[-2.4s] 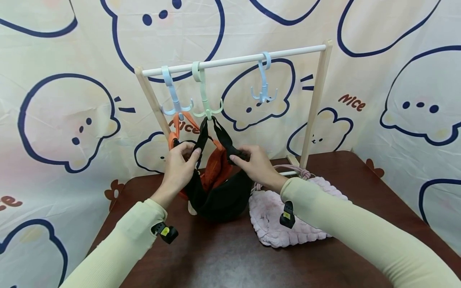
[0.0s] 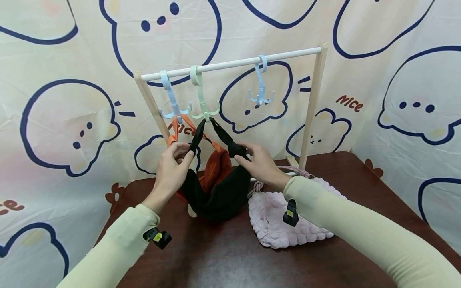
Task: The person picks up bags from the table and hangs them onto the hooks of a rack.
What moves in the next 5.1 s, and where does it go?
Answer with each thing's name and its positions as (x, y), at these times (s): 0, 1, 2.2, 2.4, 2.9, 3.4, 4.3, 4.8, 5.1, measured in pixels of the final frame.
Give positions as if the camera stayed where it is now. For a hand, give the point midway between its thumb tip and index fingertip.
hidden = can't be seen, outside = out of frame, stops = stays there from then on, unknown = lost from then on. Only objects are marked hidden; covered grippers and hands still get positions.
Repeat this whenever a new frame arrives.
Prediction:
left hand: (187, 149) (186, 148) (183, 148) (182, 147) (178, 149) (180, 151) (191, 159) (198, 162) (203, 166)
right hand: (230, 150) (232, 149) (237, 149) (237, 150) (240, 154) (248, 159) (261, 169) (264, 173) (267, 175)

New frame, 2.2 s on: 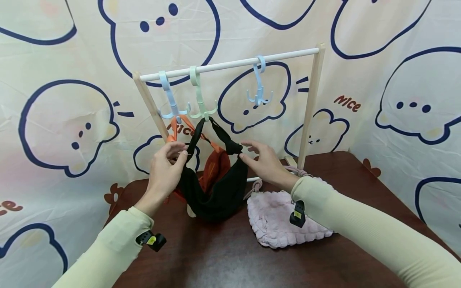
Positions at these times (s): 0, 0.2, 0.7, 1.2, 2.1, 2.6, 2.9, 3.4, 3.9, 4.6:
left hand: (182, 148) (181, 147) (177, 149) (179, 151) (190, 159) (197, 162) (202, 166) (208, 173) (216, 183) (226, 192)
right hand: (236, 149) (235, 150) (239, 154) (247, 159) (260, 169) (263, 173) (266, 175) (270, 178) (275, 182) (285, 184)

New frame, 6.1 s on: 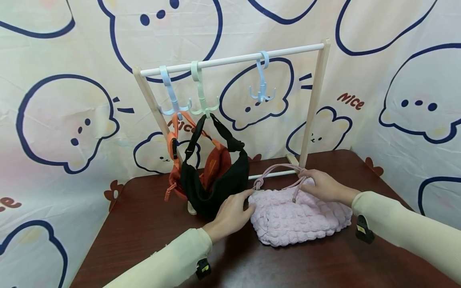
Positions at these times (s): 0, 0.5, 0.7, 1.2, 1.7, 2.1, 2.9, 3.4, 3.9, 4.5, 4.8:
pink quilted handbag: (297, 214) (297, 214) (297, 214) (297, 214) (297, 214) (298, 213) (300, 217) (304, 228) (305, 241) (308, 254) (308, 257)
left hand: (251, 197) (256, 195) (258, 195) (259, 191) (261, 186) (261, 187) (263, 189) (265, 195) (262, 196) (258, 214) (258, 217)
right hand: (294, 180) (294, 176) (295, 177) (295, 176) (296, 179) (295, 178) (297, 176) (303, 183) (308, 194) (312, 208) (313, 214)

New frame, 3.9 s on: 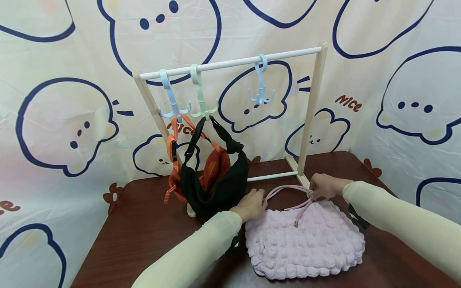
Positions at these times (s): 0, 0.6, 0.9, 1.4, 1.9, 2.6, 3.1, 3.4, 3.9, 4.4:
pink quilted handbag: (304, 242) (307, 254) stops
left hand: (262, 198) (258, 216) (257, 219) stops
right hand: (307, 195) (312, 209) (312, 215) stops

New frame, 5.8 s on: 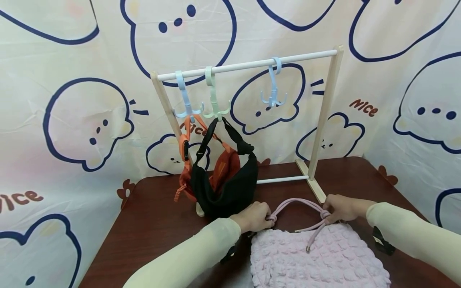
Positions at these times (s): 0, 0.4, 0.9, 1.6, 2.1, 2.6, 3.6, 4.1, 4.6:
pink quilted handbag: (318, 264) (318, 264) (317, 260) (315, 255) (314, 249) (313, 246) (311, 237) (309, 232) (308, 228)
left hand: (264, 223) (265, 224) (266, 219) (265, 212) (265, 205) (266, 202) (263, 193) (261, 190) (262, 187)
right hand: (321, 223) (321, 221) (319, 216) (317, 208) (315, 201) (315, 197) (315, 186) (314, 182) (315, 179)

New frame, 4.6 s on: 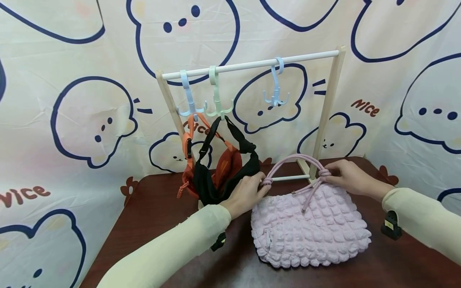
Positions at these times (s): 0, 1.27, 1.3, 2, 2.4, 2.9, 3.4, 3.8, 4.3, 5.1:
pink quilted handbag: (309, 226) (305, 218) (305, 218) (303, 212) (302, 208) (301, 204) (301, 200) (300, 196) (298, 192) (296, 187)
left hand: (264, 185) (262, 178) (262, 178) (261, 173) (260, 171) (261, 169) (262, 167) (262, 164) (262, 161) (261, 153)
right hand: (316, 178) (314, 171) (314, 171) (316, 167) (316, 164) (317, 161) (317, 159) (317, 157) (317, 154) (314, 147)

